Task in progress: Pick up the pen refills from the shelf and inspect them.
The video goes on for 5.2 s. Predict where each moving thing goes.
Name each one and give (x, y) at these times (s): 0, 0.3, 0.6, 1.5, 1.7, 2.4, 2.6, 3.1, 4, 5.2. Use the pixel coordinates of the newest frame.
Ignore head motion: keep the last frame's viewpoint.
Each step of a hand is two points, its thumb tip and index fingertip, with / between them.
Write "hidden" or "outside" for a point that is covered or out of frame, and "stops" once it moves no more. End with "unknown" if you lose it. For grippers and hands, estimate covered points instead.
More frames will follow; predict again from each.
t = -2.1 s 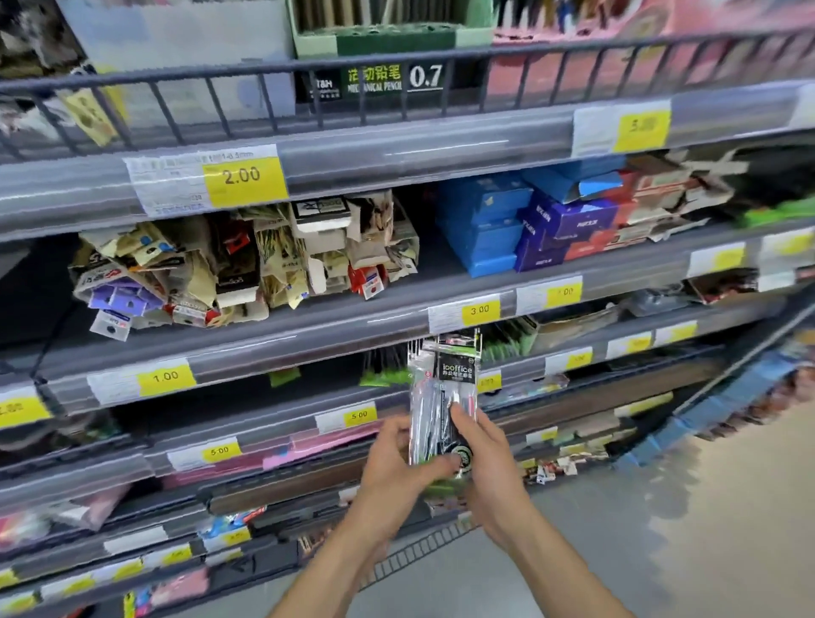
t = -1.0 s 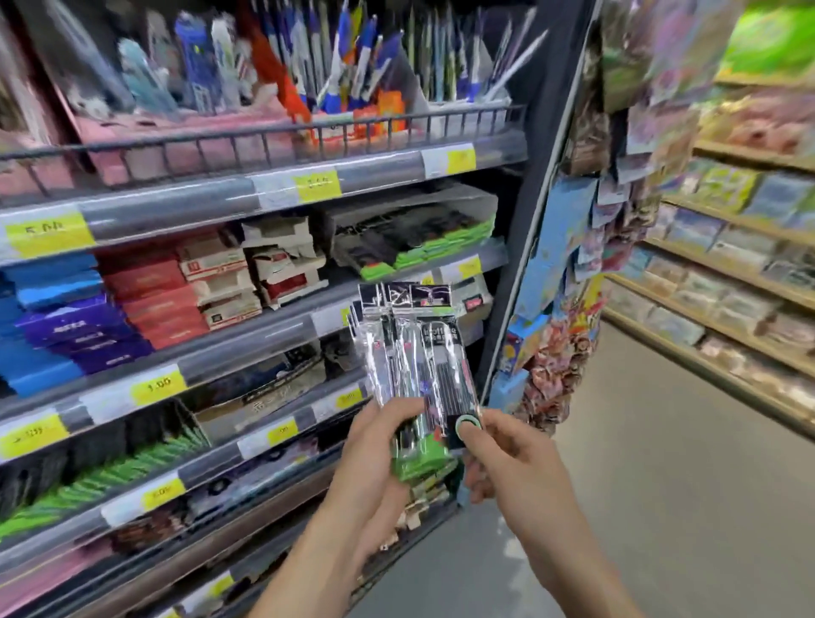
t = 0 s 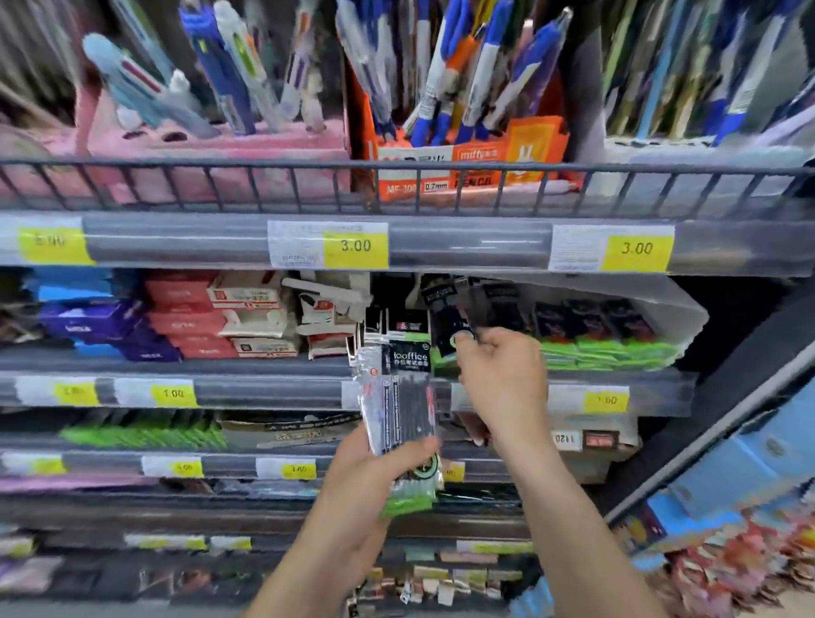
bunch of green-edged pen refill packs: (392, 410) (390, 436) (395, 446) (439, 415) (437, 409) (424, 423) (427, 423) (442, 426) (448, 416) (462, 404)
black looffice pen refill pack: (407, 414) (408, 437) (411, 447) (483, 414) (496, 418) (513, 325) (512, 318) (502, 320) (510, 323) (522, 318)
left hand: (446, 444)/(428, 414) (452, 469)/(427, 430) (461, 485)/(432, 439) (465, 434)/(471, 428) (472, 428)/(476, 409) (451, 440)/(454, 424) (452, 440)/(452, 422) (467, 443)/(467, 426) (473, 425)/(472, 410) (490, 407)/(487, 392)
right hand: (464, 330)/(466, 364) (464, 363)/(465, 330) (456, 356)/(445, 344) (508, 440)/(506, 412) (516, 444)/(521, 416) (542, 325)/(548, 318) (510, 362)/(522, 341) (518, 350)/(510, 325) (502, 338)/(532, 335) (593, 341)/(607, 327)

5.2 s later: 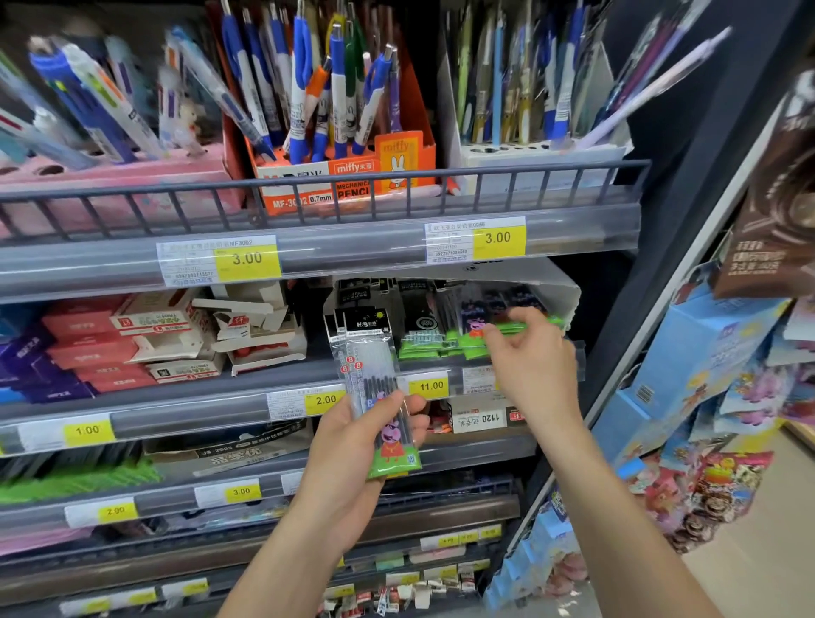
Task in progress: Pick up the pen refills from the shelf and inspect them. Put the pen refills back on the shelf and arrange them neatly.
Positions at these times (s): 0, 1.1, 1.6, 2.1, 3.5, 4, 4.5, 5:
bunch of green-edged pen refill packs: (376, 395) (399, 385) (430, 386) (419, 390) (466, 322) (463, 313) (463, 317) hidden
Peppa Pig pen refill pack: hidden (412, 388) (497, 357) (505, 315) (551, 321) (545, 309) (538, 305) hidden
left hand: (400, 393)/(400, 381) (415, 391)/(431, 377) (432, 386)/(457, 384) (414, 389)/(443, 385) (487, 346)/(491, 329) (474, 372)/(482, 322) (371, 422)/(376, 390) outside
right hand: (489, 323)/(504, 310) (434, 395)/(436, 360) (524, 383)/(536, 350) (507, 321)/(518, 308) (566, 353)/(551, 353) (545, 331)/(541, 321) (490, 387)/(481, 372) (92, 569)/(84, 557)

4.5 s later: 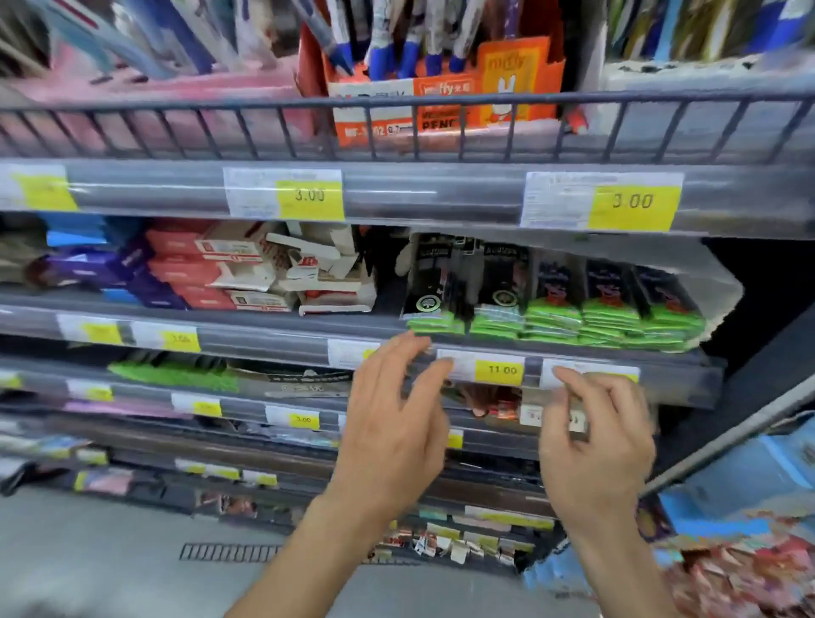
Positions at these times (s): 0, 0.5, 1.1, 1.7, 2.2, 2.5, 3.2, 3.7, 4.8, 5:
bunch of Peppa Pig pen refill packs: (146, 370) (146, 370) (146, 370) (146, 370) (145, 363) (151, 366) (150, 364) (84, 386) (90, 505) (103, 551)
left hand: (421, 396)/(434, 364) (71, 532)/(74, 492) (55, 398)/(60, 375) (85, 342)/(95, 348) (93, 368)/(112, 361) (129, 360)/(138, 361) (129, 358)/(138, 355) (45, 402)/(70, 386) outside/(41, 544) outside
right hand: (571, 391)/(562, 371) (169, 458)/(165, 446) (108, 405)/(117, 365) (108, 408)/(120, 369) (103, 414)/(119, 370) (102, 413)/(117, 365) (112, 409)/(122, 356) (73, 379)/(69, 382) (27, 525)/(41, 503) outside/(3, 612)

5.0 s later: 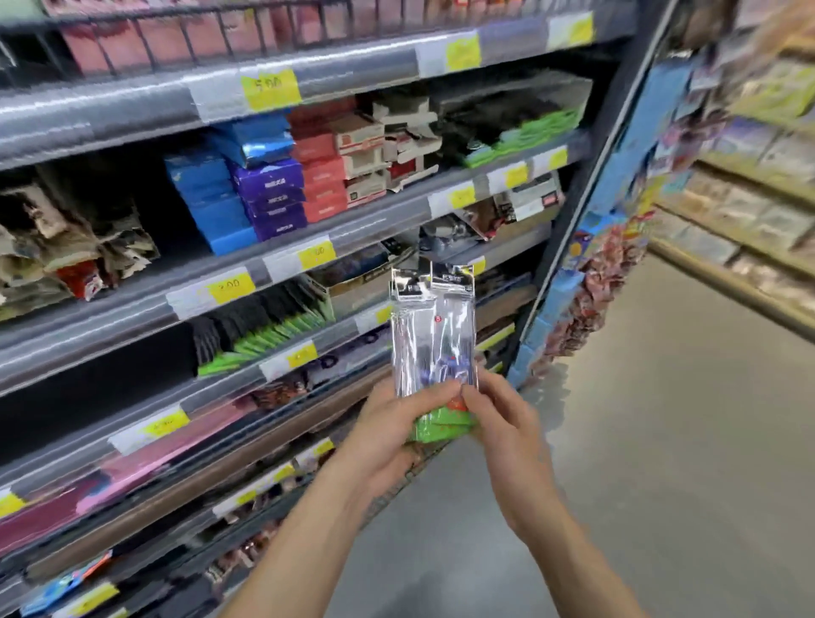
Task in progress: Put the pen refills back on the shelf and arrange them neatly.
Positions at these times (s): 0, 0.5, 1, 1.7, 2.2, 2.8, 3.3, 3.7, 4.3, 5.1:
bunch of Peppa Pig pen refill packs: (434, 353) (580, 283) (567, 208) (528, 159) (526, 167) (546, 166) (550, 161) (545, 159) (528, 142) (519, 160)
Peppa Pig pen refill pack: hidden (639, 271) (622, 179) (589, 107) (594, 109) (605, 90) (587, 90) (583, 90) (601, 80) (601, 80)
left hand: (464, 395)/(465, 376) (600, 320)/(584, 310) (602, 223)/(588, 217) (585, 139)/(540, 158) (574, 158)/(534, 169) (597, 158)/(563, 166) (601, 153)/(568, 163) (593, 150)/(562, 161) (552, 136)/(563, 133) (562, 145)/(537, 160)
right hand: (461, 387)/(449, 372) (630, 305)/(639, 291) (624, 222)/(621, 192) (587, 147)/(590, 149) (594, 148)/(602, 149) (600, 115)/(608, 117) (584, 111)/(592, 110) (576, 109)/(573, 103) (584, 135)/(587, 123) (593, 149)/(595, 153)

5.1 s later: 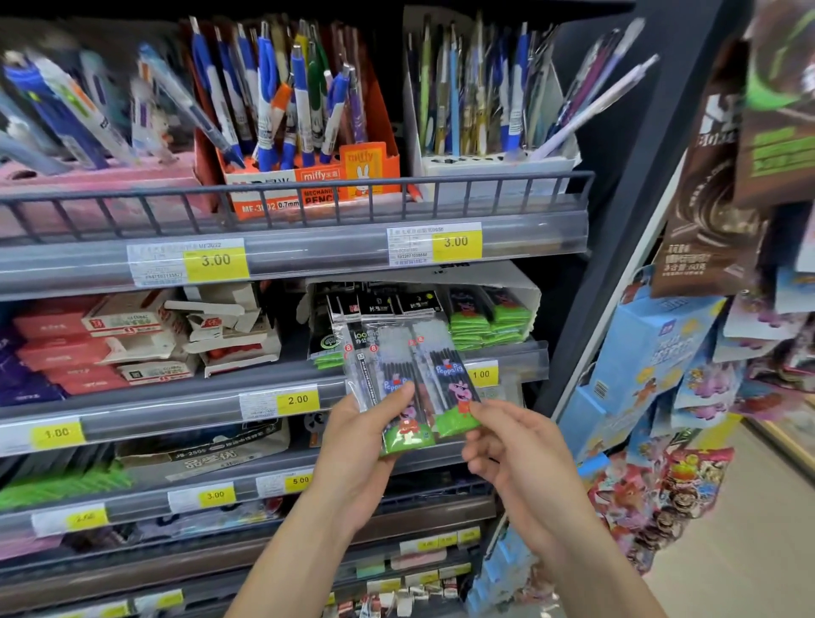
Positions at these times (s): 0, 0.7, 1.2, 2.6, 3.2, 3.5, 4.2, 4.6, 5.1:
bunch of Peppa Pig pen refill packs: (382, 376) (373, 382) (382, 378) (356, 382) (351, 383) (361, 382) (358, 371) (341, 361) (333, 367)
Peppa Pig pen refill pack: (441, 366) (473, 317) (474, 312) (473, 305) stops
Peppa Pig pen refill pack: hidden hidden hidden (436, 340) (435, 318) (433, 312) stops
Peppa Pig pen refill pack: hidden hidden hidden hidden hidden hidden (379, 372) (391, 370) (390, 335)
left hand: (415, 386)/(409, 383) (398, 393)/(399, 380) (393, 377)/(417, 388) (386, 383)/(392, 382) (374, 383)/(379, 382) (375, 379)/(389, 384) (360, 377)/(397, 373) (374, 379)/(388, 378) (377, 379)/(378, 379)
right hand: (466, 406)/(459, 415) (494, 348)/(506, 326) (481, 336)/(470, 317) (448, 356)/(442, 362) (448, 365)/(442, 344) (437, 340)/(429, 321) (416, 384)/(409, 362) (407, 392)/(393, 382) (414, 346)/(421, 335)

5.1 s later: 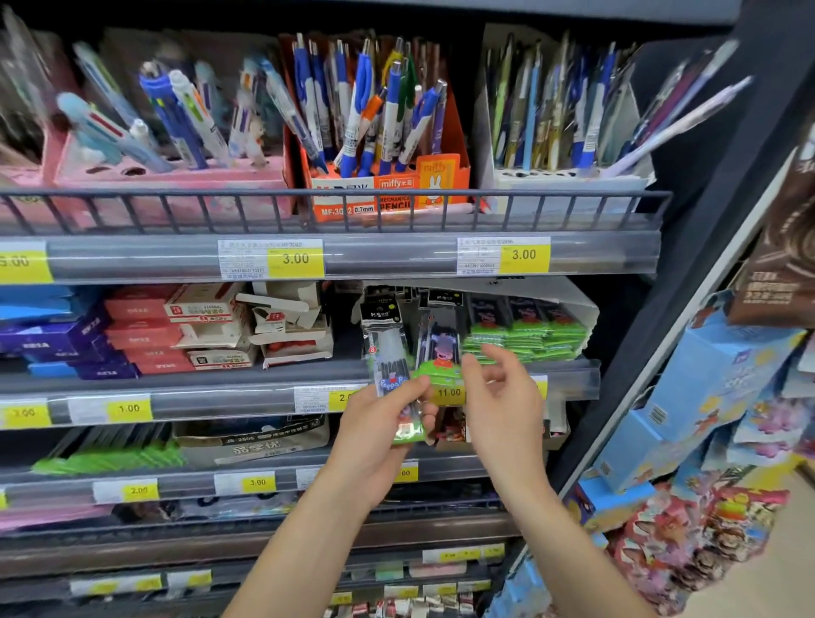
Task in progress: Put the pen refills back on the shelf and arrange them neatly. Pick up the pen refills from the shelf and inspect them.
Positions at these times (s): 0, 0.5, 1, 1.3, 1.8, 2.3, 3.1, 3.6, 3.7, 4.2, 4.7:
bunch of Peppa Pig pen refill packs: (391, 370) (389, 381) (378, 347) (386, 325) (390, 328) (385, 328) (384, 330) hidden hidden hidden hidden
Peppa Pig pen refill pack: (442, 342) (445, 328) (444, 318) (446, 312) (445, 311) (445, 311) hidden hidden hidden hidden hidden
left hand: (431, 385)/(432, 385) (385, 379)/(405, 384) (371, 343)/(353, 335) (381, 328)/(376, 332) (351, 359)/(360, 324) (390, 364)/(376, 327) (224, 480)/(230, 466) outside outside (34, 457)/(42, 462) (90, 432)/(99, 424)
right hand: (470, 355)/(476, 345) (461, 361)/(445, 338) (455, 352)/(446, 331) (427, 362)/(421, 340) (396, 360)/(391, 350) (401, 361)/(406, 335) (303, 463)/(292, 424) (46, 522)/(67, 479) (36, 510)/(58, 464) (69, 503)/(94, 454) (87, 487)/(105, 442)

